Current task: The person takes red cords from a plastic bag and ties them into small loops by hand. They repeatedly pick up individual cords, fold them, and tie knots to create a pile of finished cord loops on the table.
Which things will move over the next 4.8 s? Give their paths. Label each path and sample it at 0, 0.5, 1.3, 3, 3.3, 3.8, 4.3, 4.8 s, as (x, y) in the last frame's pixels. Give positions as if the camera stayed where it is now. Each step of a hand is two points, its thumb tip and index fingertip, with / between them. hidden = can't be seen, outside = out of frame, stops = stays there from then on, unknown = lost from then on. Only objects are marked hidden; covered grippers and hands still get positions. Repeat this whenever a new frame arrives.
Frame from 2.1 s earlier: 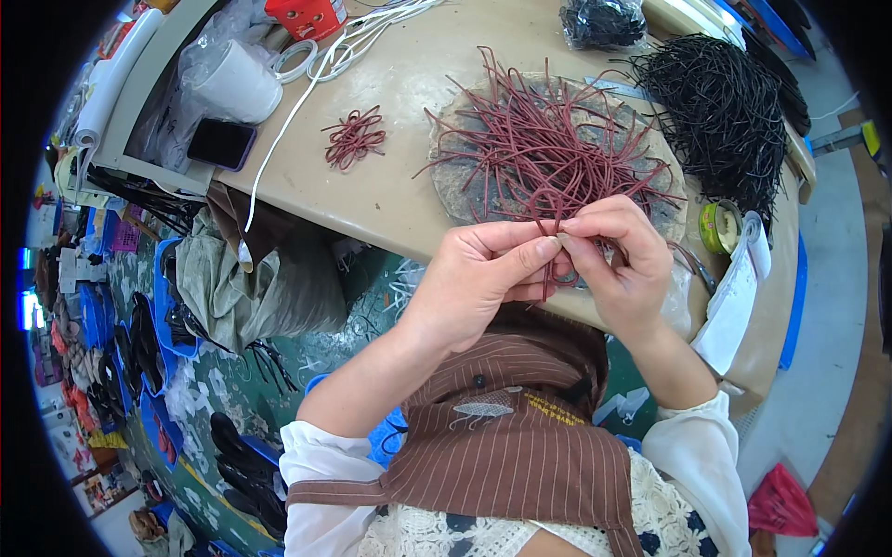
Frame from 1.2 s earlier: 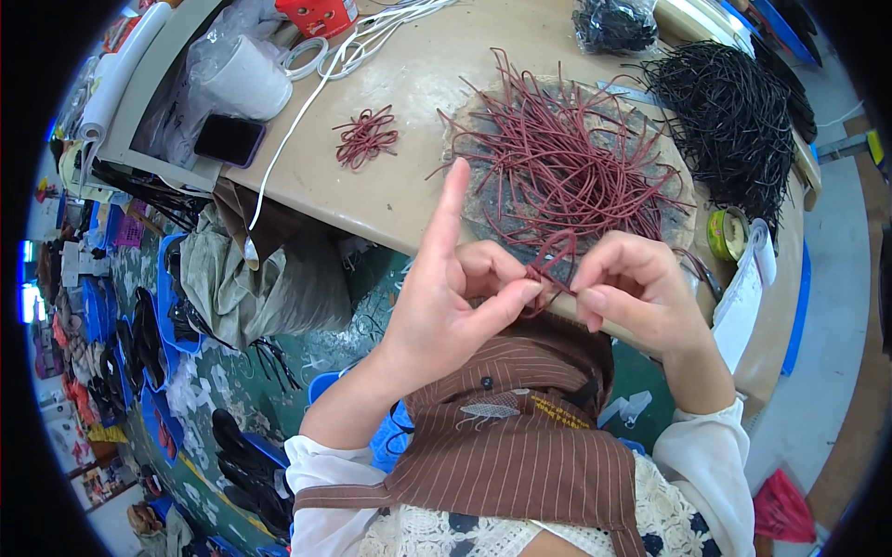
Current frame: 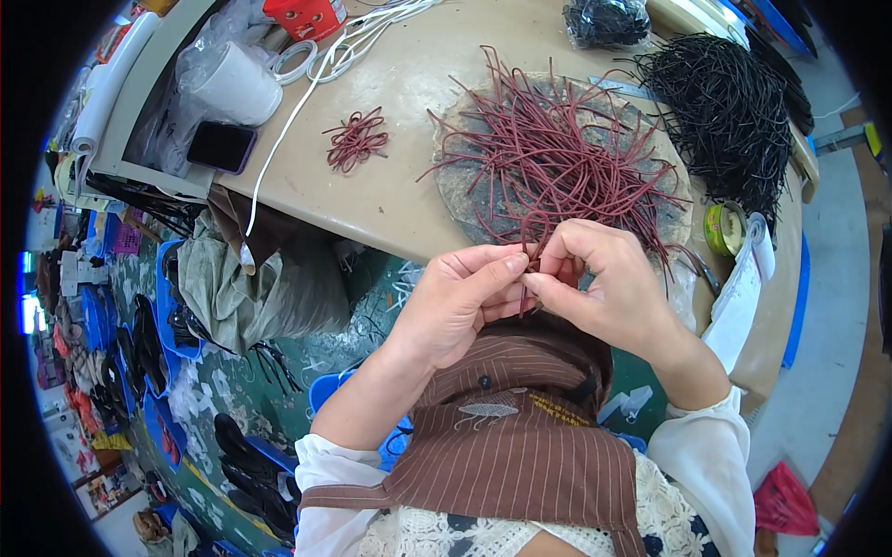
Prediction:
red cord: (531, 262) (542, 260) (532, 251) (564, 291) (563, 297) (399, 131) stops
red cord: hidden hidden hidden hidden hidden hidden (568, 167) (577, 213)
left hand: (511, 251)/(532, 256) (515, 243)/(543, 246) (492, 225)/(509, 224) (564, 286)/(563, 296) (556, 293)/(556, 301) (443, 178)/(444, 148) (552, 167)/(561, 144) (545, 201)/(559, 181)
right hand: (541, 282)/(564, 277) (538, 284)/(567, 257) (558, 265)/(546, 255) (590, 275)/(574, 269) (590, 276)/(570, 277) (588, 220)/(593, 216) (579, 167)/(594, 165) (608, 190)/(581, 197)

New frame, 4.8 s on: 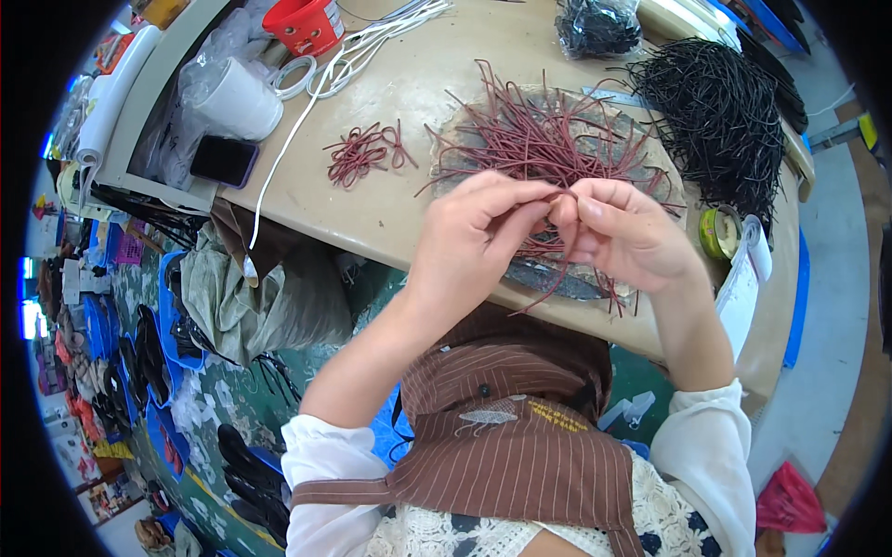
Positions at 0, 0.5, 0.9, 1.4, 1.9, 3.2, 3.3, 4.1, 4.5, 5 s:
red cord: (570, 223) (547, 213) (539, 212) (508, 229) (552, 265) (510, 252) (510, 251) (533, 267) (539, 256) (541, 256)
left hand: (539, 211)/(552, 192) (517, 218)/(528, 209) (519, 217)/(534, 208) (487, 202)/(500, 196) (539, 249)/(556, 248) (503, 239)/(516, 235) (499, 236)/(514, 234) (508, 252)/(536, 258) (512, 242)/(539, 246) (510, 229)/(520, 238)
right hand: (598, 200)/(573, 207) (560, 224)/(547, 222) (551, 202)/(541, 194) (539, 276)/(521, 240) (570, 250)/(567, 237) (521, 267)/(527, 263) (519, 264)/(530, 260) (543, 286)/(567, 262) (540, 282)/(565, 252) (555, 273)/(555, 272)

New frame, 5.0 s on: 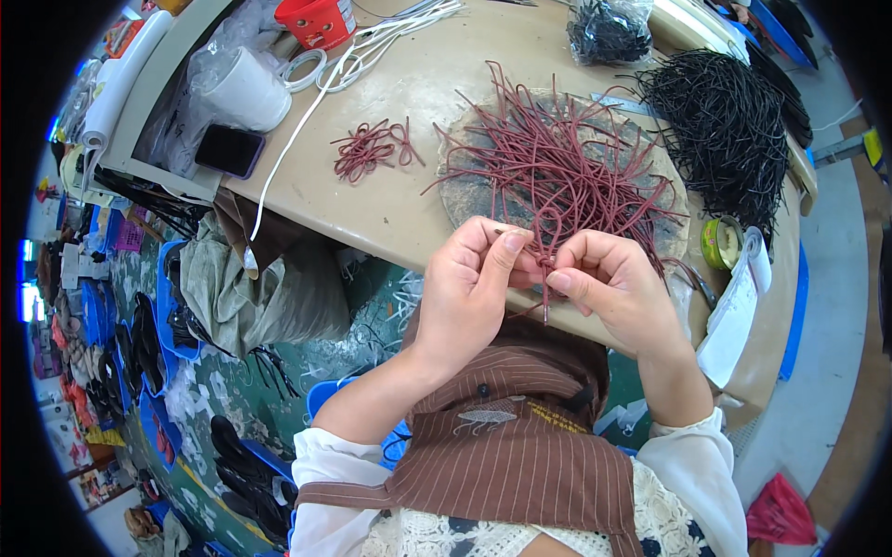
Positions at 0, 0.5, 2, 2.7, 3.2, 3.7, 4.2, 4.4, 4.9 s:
red cord: (545, 260) (555, 297) (580, 299) (578, 289) (490, 237) (379, 159) stops
red cord: hidden hidden hidden hidden (561, 285) (549, 267) (524, 211) (533, 220) (532, 246)
left hand: (514, 233)/(524, 242) (503, 243)/(532, 249) (575, 288)/(580, 291) (560, 286)/(568, 282) (453, 241)/(460, 226) (521, 281)/(534, 252) (515, 208)/(533, 201) (524, 215)/(541, 211) (532, 223)/(544, 215)
right hand: (558, 278)/(557, 277) (578, 295)/(571, 289) (608, 286)/(595, 276) (619, 271)/(600, 268) (584, 266)/(577, 254) (566, 274)/(562, 262) (542, 194)/(529, 183) (550, 190)/(541, 177) (536, 206)/(537, 200)

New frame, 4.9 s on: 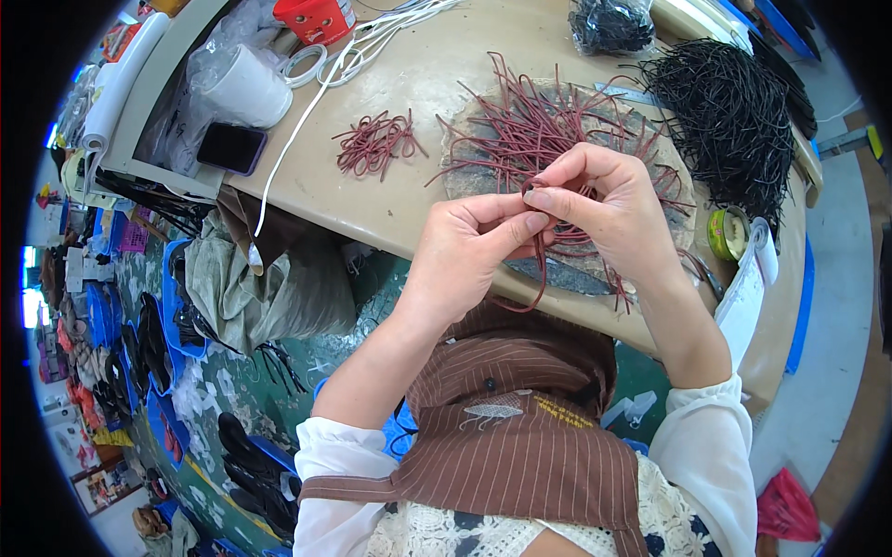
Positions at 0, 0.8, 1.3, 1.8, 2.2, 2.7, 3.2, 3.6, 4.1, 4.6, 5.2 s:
red cord: (538, 237) (508, 226) (541, 281) (551, 248) (552, 269) (538, 279) (525, 269) (529, 258) (536, 270) (541, 278) (544, 262)
left hand: (537, 213)/(549, 205) (477, 188)/(484, 172) (527, 252)/(540, 234) (541, 241)/(547, 216) (549, 282)/(546, 225) (528, 279)/(472, 186) (522, 253)/(530, 236) (520, 248)/(535, 240) (517, 258)/(537, 259) (515, 266)/(537, 256) (522, 245)/(544, 243)
right hand: (541, 195)/(542, 190) (536, 258)/(520, 247) (589, 289)/(584, 273) (567, 245)/(565, 231) (627, 254)/(617, 239) (579, 302)/(566, 288) (543, 288)/(538, 266) (539, 277)/(549, 267) (550, 286)/(557, 278) (551, 290)/(561, 276) (547, 280)/(568, 258)

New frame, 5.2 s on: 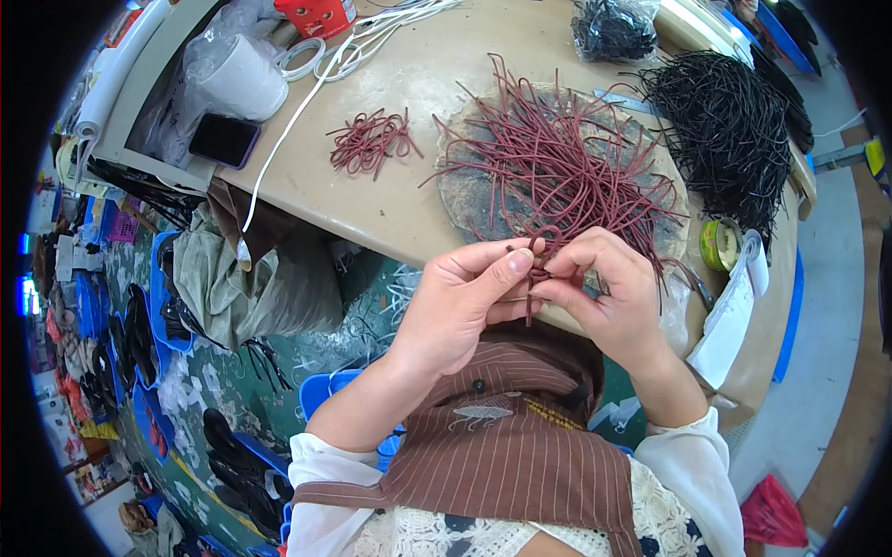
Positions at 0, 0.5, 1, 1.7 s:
red cord: (537, 269) (535, 264) (564, 310) (568, 246)
left hand: (515, 251)/(537, 250) (502, 236)/(512, 241) (526, 261)/(546, 298) (559, 240)/(569, 244)
right hand: (540, 287)/(561, 266) (548, 281)/(546, 286) (592, 282)/(582, 280) (599, 236)/(588, 228)

